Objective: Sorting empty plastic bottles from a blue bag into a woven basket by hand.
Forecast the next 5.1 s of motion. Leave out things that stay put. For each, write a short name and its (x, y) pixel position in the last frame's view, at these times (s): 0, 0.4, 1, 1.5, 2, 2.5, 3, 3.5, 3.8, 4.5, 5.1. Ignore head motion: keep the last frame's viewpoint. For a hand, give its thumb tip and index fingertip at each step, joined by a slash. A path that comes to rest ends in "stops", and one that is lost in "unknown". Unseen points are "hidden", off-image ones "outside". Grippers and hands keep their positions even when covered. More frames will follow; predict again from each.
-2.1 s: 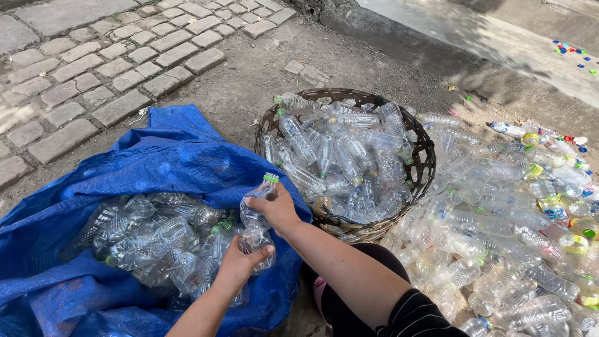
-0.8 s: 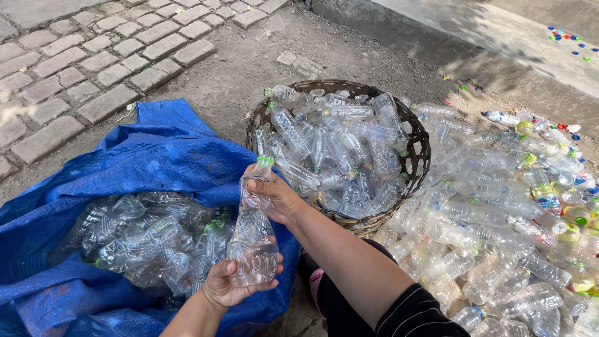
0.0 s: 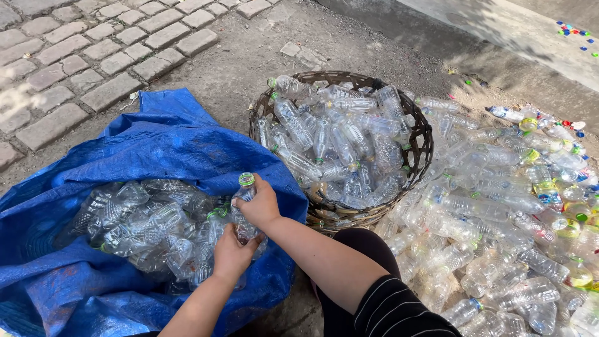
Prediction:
crumpled clear bottle with lime neck ring: (246, 213) (240, 220) (203, 216) hidden hidden hidden hidden hidden hidden hidden hidden
slim clear bottle with green neck ring: hidden hidden hidden hidden hidden (310, 174) (260, 188) (266, 221) (264, 227) (257, 233) (252, 213)
left hand: (263, 236)/(240, 231) (258, 246)/(242, 241) (215, 220)/(211, 226) (239, 242)/(222, 223) (259, 233)/(252, 218) (271, 240)/(268, 226) (263, 225)/(257, 202) (257, 244)/(281, 240) (270, 254)/(282, 244) (275, 256)/(274, 251) (236, 219)/(257, 219)
right hand: (238, 203)/(243, 183) (223, 215)/(237, 181) (246, 189)/(251, 174) (308, 191)/(314, 166) (317, 179)/(320, 169) (304, 185)/(321, 175) (265, 213)/(256, 188) (263, 185)/(257, 182) (249, 203)/(251, 195) (241, 219)/(242, 216) (242, 183)/(245, 178)

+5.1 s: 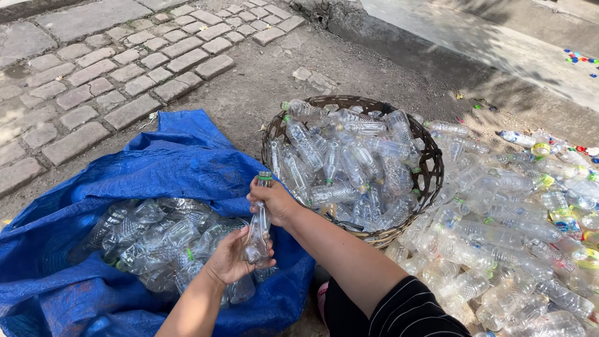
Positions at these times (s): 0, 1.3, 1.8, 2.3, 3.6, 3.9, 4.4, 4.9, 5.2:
slim clear bottle with green neck ring: (259, 221) (255, 249) (250, 256) (257, 249) hidden hidden hidden hidden hidden
slim clear bottle with green neck ring: (330, 161) (330, 161) (330, 161) (330, 161) (273, 234) (274, 241) (268, 242) (266, 240) (263, 250)
left hand: (244, 227)/(264, 227) (271, 256)/(274, 258) (261, 257)/(247, 267) (274, 258)/(270, 254) (263, 241)/(287, 251) (279, 259)/(289, 254) (278, 269)/(277, 264) (258, 244)/(279, 253) (239, 264)/(291, 275)
right hand: (250, 191)/(254, 187) (239, 238)/(238, 232) (297, 174)/(300, 169) (317, 194)/(324, 185) (271, 195)/(271, 192) (262, 205)/(265, 207) (254, 230)/(255, 227) (255, 216)/(259, 212) (262, 212)/(269, 209)

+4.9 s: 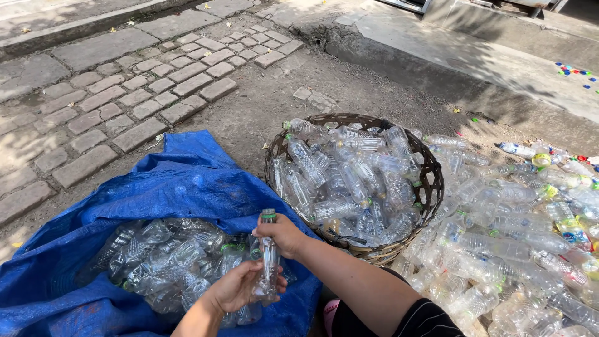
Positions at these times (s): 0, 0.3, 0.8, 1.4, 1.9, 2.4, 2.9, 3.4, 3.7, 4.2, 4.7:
slim clear bottle with green neck ring: (268, 256) (265, 266) (267, 272) (260, 255) (259, 259) (262, 259) (250, 260) (272, 278) (272, 278) hidden hidden
large textured clear bottle with lime neck ring: (305, 162) (305, 162) (305, 162) (305, 162) (305, 162) (305, 162) (305, 162) (308, 157) (312, 150) (307, 161) (251, 223)
left hand: (260, 261)/(282, 269) (241, 281)/(293, 291) (276, 287)/(282, 286) (271, 267)/(272, 262) (270, 269)/(268, 265) (275, 267)/(270, 270) (264, 271)/(237, 251) (264, 291)/(261, 265) (263, 277)/(259, 258) (268, 254)/(266, 242) (261, 230)/(261, 224)
right hand: (257, 233)/(261, 228) (262, 228)/(269, 224) (253, 250)/(256, 243) (245, 243)/(250, 235) (254, 250)/(258, 246) (249, 244)/(256, 219) (305, 189)/(307, 184) (317, 189)/(331, 175) (316, 188)/(333, 176) (316, 182)/(322, 186) (279, 254)/(286, 233)

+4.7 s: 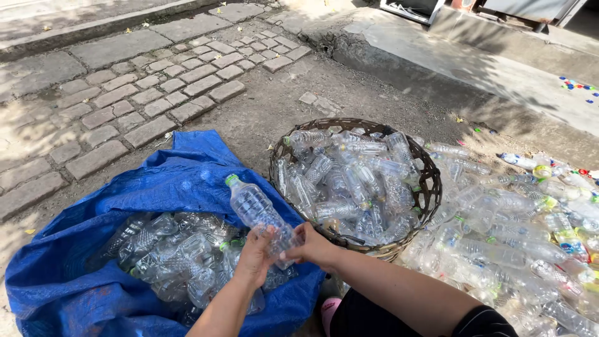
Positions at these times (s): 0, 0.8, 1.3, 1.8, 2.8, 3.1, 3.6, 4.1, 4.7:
large textured clear bottle with lime neck ring: (262, 219) (283, 255) (282, 256) (276, 252) (280, 261) (281, 255) (274, 249) (259, 269) (266, 261)
left hand: (269, 230)/(269, 225) (261, 282)/(294, 267) (276, 283)/(289, 275) (286, 276)/(277, 270) (253, 279)/(280, 279) (276, 282)/(283, 267) (288, 273)/(271, 262) (293, 277)/(274, 272) (286, 273)/(275, 280)
right hand: (285, 256)/(293, 236) (291, 210)/(283, 200) (286, 216)/(283, 203) (271, 231)/(276, 210) (293, 221)/(284, 207) (282, 223)/(282, 214) (265, 239)/(267, 218) (256, 271)/(253, 258) (253, 258)/(252, 229)

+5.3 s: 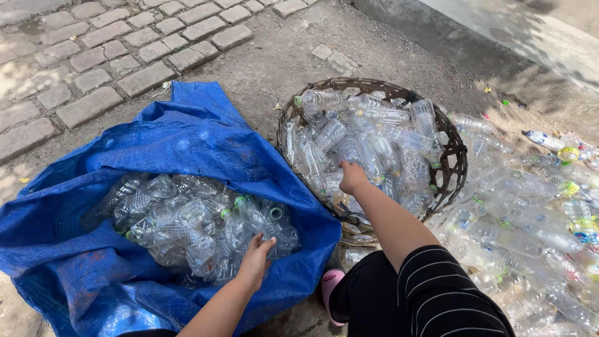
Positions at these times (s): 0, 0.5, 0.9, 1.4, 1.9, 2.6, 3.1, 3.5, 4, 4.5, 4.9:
large textured clear bottle with lime neck ring: (349, 152) (349, 152) (349, 152) (352, 155) (342, 159) (281, 250) (285, 250) (287, 252) (280, 251) (276, 228) (279, 231)
left hand: (272, 239)/(263, 233) (273, 235)/(248, 229) (277, 233)/(256, 222) (276, 233)/(260, 221) (282, 224)/(287, 219) (269, 249)/(283, 231) (257, 258)/(291, 248) (270, 266)/(293, 251) (283, 266)/(285, 254) (288, 247)/(265, 228) (287, 248)/(281, 231)
right hand: (347, 182)/(341, 167) (344, 192)/(332, 175) (342, 196)/(339, 178) (345, 191)/(342, 169) (329, 165)/(357, 137) (303, 186)/(287, 184) (305, 188)/(290, 180) (295, 192)/(288, 176) (278, 202)/(282, 186) (273, 207)/(276, 190) (273, 198)/(284, 178)

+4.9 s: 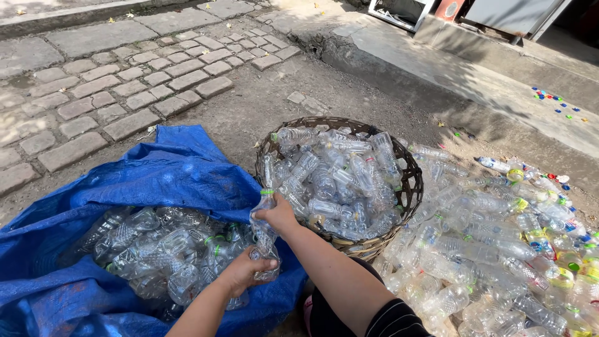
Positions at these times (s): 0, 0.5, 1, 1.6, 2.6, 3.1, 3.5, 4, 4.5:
large textured clear bottle with lime neck ring: (264, 235) (266, 240) (259, 235) (258, 244) (218, 264) (222, 245) (214, 240) (191, 248) (191, 249)
left hand: (273, 262)/(267, 249) (240, 261)/(281, 256) (258, 265)/(258, 253) (269, 276)/(250, 251) (233, 266)/(197, 277) (255, 288)/(237, 254) (250, 275)/(230, 245) (229, 254)/(199, 244) (272, 296)/(278, 289)
right hand: (258, 216)/(267, 198) (284, 205)/(266, 187) (267, 215)/(262, 197) (251, 241)/(248, 220) (272, 245)/(273, 219) (289, 228)/(285, 217) (275, 228)/(276, 225) (279, 214)/(278, 207) (274, 202)/(284, 200)

